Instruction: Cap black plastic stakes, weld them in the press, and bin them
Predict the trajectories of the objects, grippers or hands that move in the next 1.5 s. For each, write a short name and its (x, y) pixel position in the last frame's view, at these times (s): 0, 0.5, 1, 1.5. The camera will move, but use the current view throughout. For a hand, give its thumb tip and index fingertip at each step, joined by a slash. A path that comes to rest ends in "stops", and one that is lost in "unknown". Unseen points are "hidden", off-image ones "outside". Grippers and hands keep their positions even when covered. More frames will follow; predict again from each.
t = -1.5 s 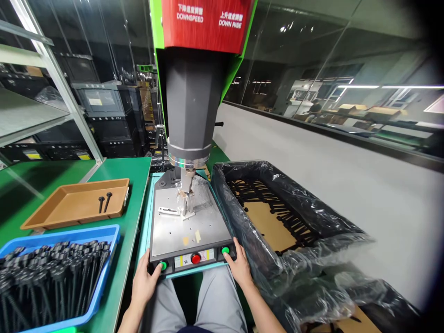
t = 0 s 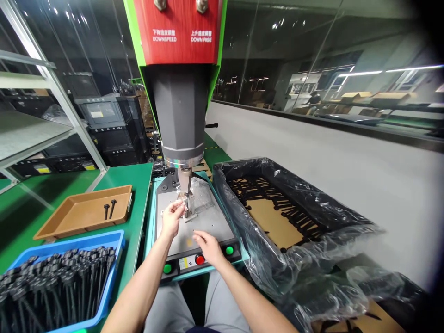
black plastic stake: (187, 203) (188, 198) (187, 206) (190, 238)
left hand: (185, 205)/(182, 202) (183, 203)/(180, 199) (180, 203)/(178, 200) (180, 243)/(177, 232)
right hand: (197, 235)/(193, 231) (187, 196)/(189, 190) (190, 201)/(189, 197) (186, 240)/(187, 227)

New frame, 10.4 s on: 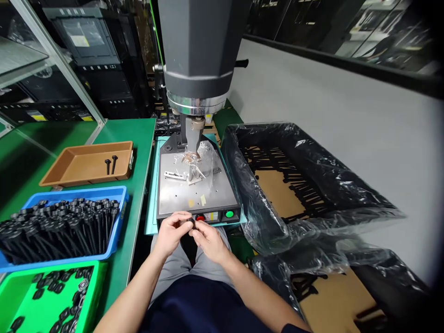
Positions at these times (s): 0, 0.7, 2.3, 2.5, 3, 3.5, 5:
clear plastic film: (198, 159) (195, 163) (192, 166) (194, 166) (194, 163) stops
black plastic stake: (196, 228) (190, 192) hidden (190, 170) stops
left hand: (190, 223)/(190, 217) (182, 172)/(181, 169) (182, 165)/(180, 163) (182, 165)/(181, 162) (181, 164)/(180, 164) (163, 191)/(161, 191) (166, 221)/(158, 212)
right hand: (193, 230)/(190, 236) (190, 179)/(190, 176) unknown

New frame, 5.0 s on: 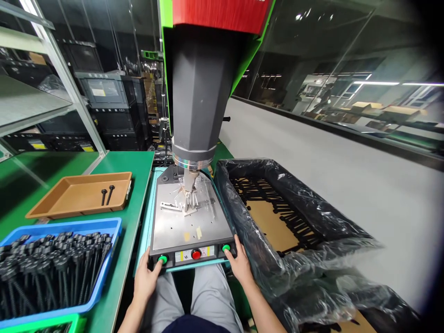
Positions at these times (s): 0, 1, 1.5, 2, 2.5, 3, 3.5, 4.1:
black plastic stake: (187, 202) (187, 202) (185, 203) (187, 203) (182, 252) (187, 242) (176, 249) hidden
left hand: (159, 258)/(151, 248) (179, 199)/(179, 197) (179, 197)/(177, 195) (177, 196)/(175, 197) (170, 208)/(168, 207) (183, 254)/(184, 246) (181, 253)/(182, 254) (37, 304)/(42, 300)
right hand: (228, 248)/(236, 235) (193, 210)/(192, 199) (189, 190)/(188, 186) (188, 190)/(191, 188) (185, 237)/(187, 231) (183, 241)/(189, 233) (173, 250)/(178, 241) (163, 267)/(162, 248)

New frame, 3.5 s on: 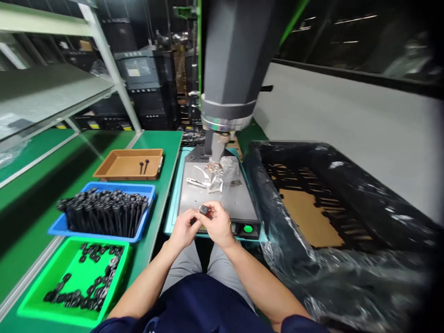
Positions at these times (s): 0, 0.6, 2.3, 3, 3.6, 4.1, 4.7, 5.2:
black plastic stake: hidden hidden hidden hidden (227, 236) (218, 229) (217, 222) (213, 222)
small black cap: hidden hidden (114, 258) (205, 217) (213, 214) (212, 217) (214, 211) (209, 204)
left hand: (203, 219)/(204, 221) (105, 228)/(108, 227) (124, 256)/(117, 260) (204, 215)/(204, 214) (212, 217)/(211, 209) (209, 219)/(209, 213) (212, 217)/(215, 209) (198, 190)/(197, 185)
right hand: (197, 214)/(202, 208) (188, 226)/(187, 213) unknown

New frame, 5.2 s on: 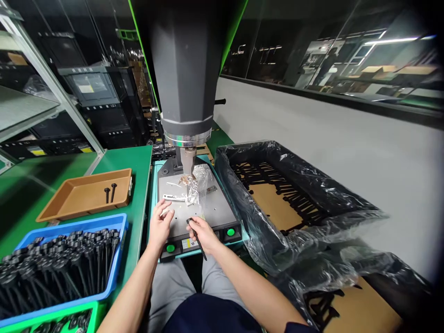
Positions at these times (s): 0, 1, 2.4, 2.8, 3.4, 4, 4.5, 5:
clear plastic film: (196, 183) (192, 179) (190, 169) (198, 169) (197, 179) stops
black plastic stake: (197, 239) (190, 188) stops
left hand: (175, 210)/(173, 203) (181, 184)/(178, 176) (178, 178)/(172, 164) (178, 180)/(171, 165) (178, 181)/(172, 170) (180, 183)/(175, 172) (174, 184)/(173, 184) unknown
right hand: (189, 220)/(188, 221) (190, 181)/(190, 175) unknown

